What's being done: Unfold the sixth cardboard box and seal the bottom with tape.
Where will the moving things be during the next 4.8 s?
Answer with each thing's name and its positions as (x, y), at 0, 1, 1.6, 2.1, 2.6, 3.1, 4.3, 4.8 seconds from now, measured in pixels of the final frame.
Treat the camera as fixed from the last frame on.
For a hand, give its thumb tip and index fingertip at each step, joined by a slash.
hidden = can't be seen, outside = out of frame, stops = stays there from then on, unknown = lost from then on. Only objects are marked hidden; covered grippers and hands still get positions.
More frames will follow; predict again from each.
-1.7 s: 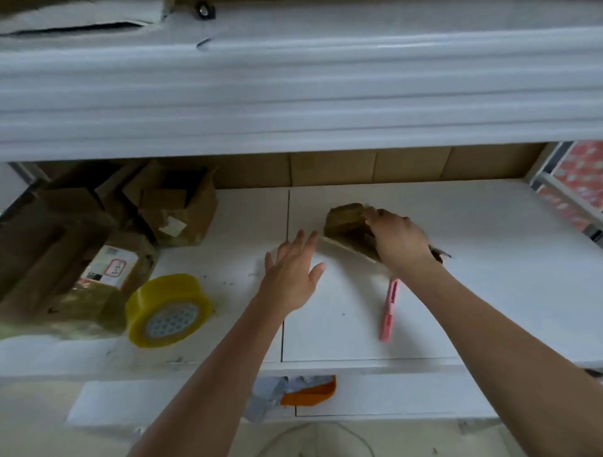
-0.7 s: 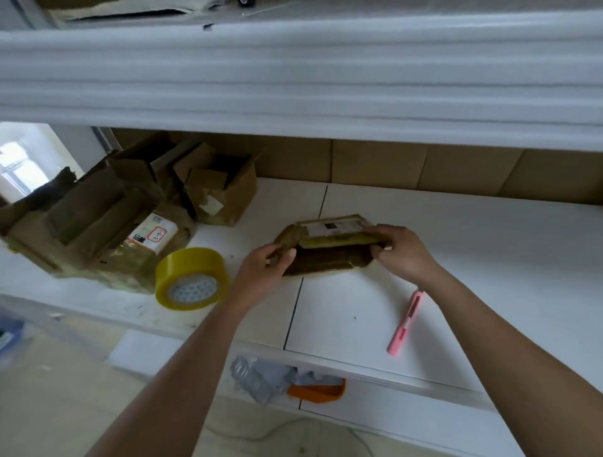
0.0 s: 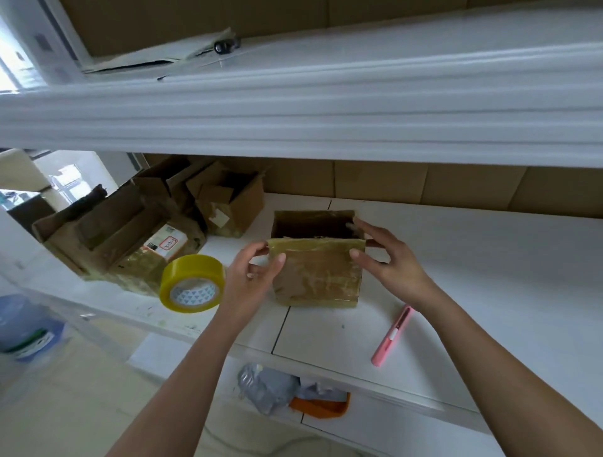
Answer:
small taped cardboard box: (317, 261) (320, 265) (317, 269) (315, 269) (314, 268) (309, 289) (301, 297) (298, 294)
left hand: (282, 254)/(275, 244) (297, 257)/(284, 249) (290, 254)/(282, 242) (289, 245)/(283, 247) (290, 266)/(288, 244) (279, 283)/(282, 266) (276, 292)/(273, 274) (269, 278)/(267, 262)
right hand: (351, 248)/(353, 217) (344, 257)/(338, 261) (346, 256)/(355, 237) (349, 251)/(342, 238) (335, 272)/(339, 240) (333, 288)/(336, 254) (328, 292)/(323, 264) (306, 282)/(322, 251)

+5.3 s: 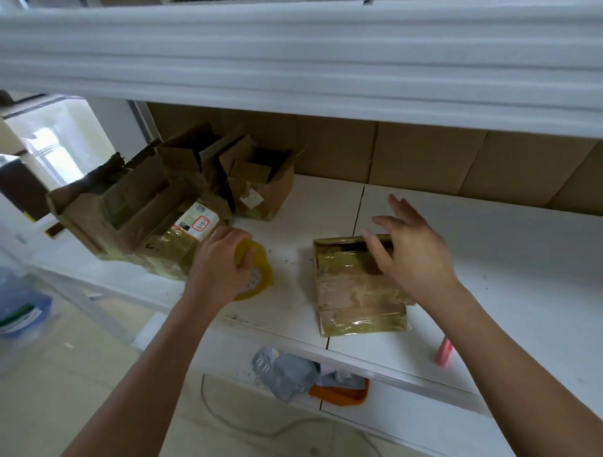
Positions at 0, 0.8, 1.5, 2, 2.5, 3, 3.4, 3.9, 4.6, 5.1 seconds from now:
small taped cardboard box: (360, 285) (360, 285) (360, 285) (360, 285) (360, 285) (360, 285) (360, 285) (360, 285) (360, 285) (366, 303)
yellow packing tape roll: (245, 269) (226, 273) (212, 276) (211, 262) (292, 205) (360, 231) (357, 232) (370, 235) (373, 235) (375, 237)
left hand: (250, 250)/(249, 237) (213, 270)/(216, 246) (191, 276)/(192, 253) (188, 267)/(185, 236) (262, 201)/(260, 159) (348, 254)/(338, 199) (340, 248)/(330, 209) (346, 245)/(343, 200) (350, 247)/(354, 199) (354, 248)/(351, 201)
right hand: (364, 230)/(373, 222) (278, 275)/(267, 261) (262, 280)/(248, 280) (263, 252)/(255, 257) (348, 194)/(346, 201) (404, 250)/(393, 249) (421, 249)/(415, 247) (424, 257)/(418, 255) (429, 270)/(419, 256) (386, 287)/(399, 241)

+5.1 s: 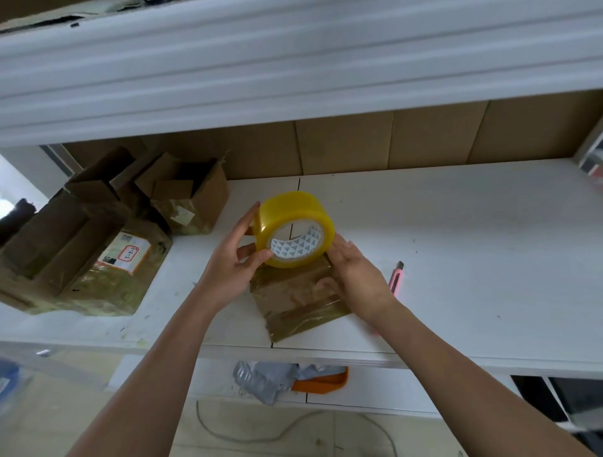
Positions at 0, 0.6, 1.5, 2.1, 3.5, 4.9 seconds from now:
small taped cardboard box: (300, 294) (293, 293) (292, 280) (290, 279) (327, 236) (328, 229)
yellow packing tape roll: (293, 230) (272, 239) (204, 269) (216, 301) (275, 297) (277, 299)
left hand: (271, 245)/(258, 201) (252, 248)/(242, 205) (196, 267)/(192, 226) (207, 304)/(202, 268) (297, 250)/(288, 264) (291, 250)/(291, 255)
right hand: (316, 274)/(319, 227) (307, 284)/(309, 236) (297, 270)/(292, 230) (298, 279)/(295, 237) (319, 261)/(317, 225) (404, 284)/(400, 278)

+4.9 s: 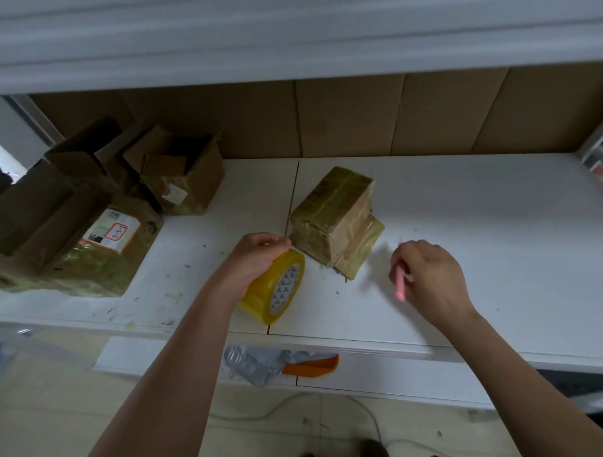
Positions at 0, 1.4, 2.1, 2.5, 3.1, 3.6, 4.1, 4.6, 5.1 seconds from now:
yellow packing tape roll: (275, 285) (269, 299) (266, 297) (269, 299) (243, 312) (245, 307) (240, 311) (200, 288) (163, 286)
pink utility knife: (399, 281) (321, 233) (335, 237) (328, 251) (344, 228) (396, 260) (388, 263) stops
left hand: (291, 235)/(291, 240) (286, 244)/(284, 250) (272, 245)/(279, 249) (276, 248)/(283, 250) (259, 255)/(260, 258) (268, 254)/(268, 256) (259, 250)/(258, 255) (209, 286)/(187, 262) (205, 267)/(192, 243)
right hand: (406, 274)/(403, 268) (311, 234)/(315, 223) (320, 234)/(315, 235) (315, 253)/(315, 263) (322, 219)/(318, 224) (402, 274)/(390, 246) (268, 267)/(275, 281) (238, 257)/(246, 274) (231, 263)/(241, 275)

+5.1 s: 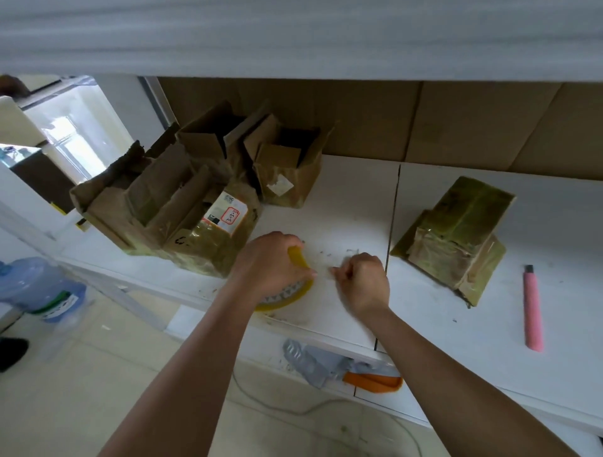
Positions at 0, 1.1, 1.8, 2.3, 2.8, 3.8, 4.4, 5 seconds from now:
small taped cardboard box: (459, 236) (449, 247) (447, 252) (447, 250) (441, 248) (465, 247) stops
left hand: (320, 267)/(304, 239) (440, 286)/(461, 252) (439, 282)/(464, 262) (450, 268)/(464, 262) (455, 288)/(466, 273) (354, 235)/(358, 206) (309, 256)/(302, 241) (311, 262)/(299, 241)
right hand: (332, 265)/(342, 279) (488, 300)/(472, 256) (496, 287)/(475, 267) (473, 289)/(468, 266) (468, 290)/(468, 262) (483, 279)/(508, 204) (342, 265)/(324, 254) (344, 261)/(336, 264)

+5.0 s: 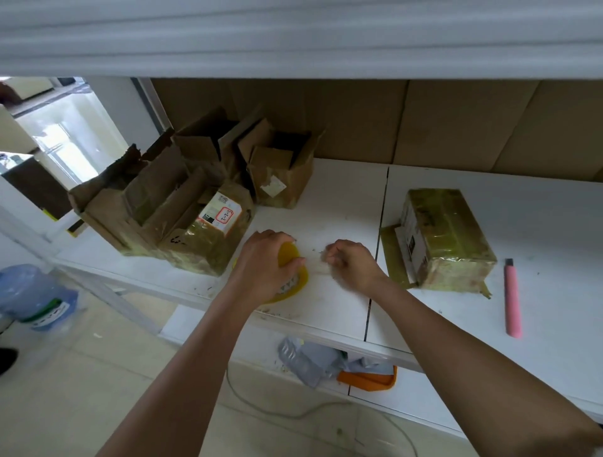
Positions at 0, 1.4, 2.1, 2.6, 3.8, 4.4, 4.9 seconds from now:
small taped cardboard box: (445, 240) (445, 240) (445, 240) (445, 240) (434, 234) (431, 230) (439, 230)
yellow packing tape roll: (278, 271) (387, 266) (379, 275) (377, 276) (341, 290) (357, 292) (353, 292)
left hand: (302, 257)/(291, 237) (417, 237)/(407, 240) (421, 259)/(408, 254) (420, 257)/(408, 252) (382, 252)/(364, 259) (396, 249)/(386, 257) (393, 251)/(378, 256)
right hand: (335, 258)/(327, 261) (503, 249)/(512, 241) (481, 261)/(492, 258) (507, 251)/(496, 251) (439, 259)/(438, 248) (432, 259)/(443, 254) (525, 305)/(507, 291)

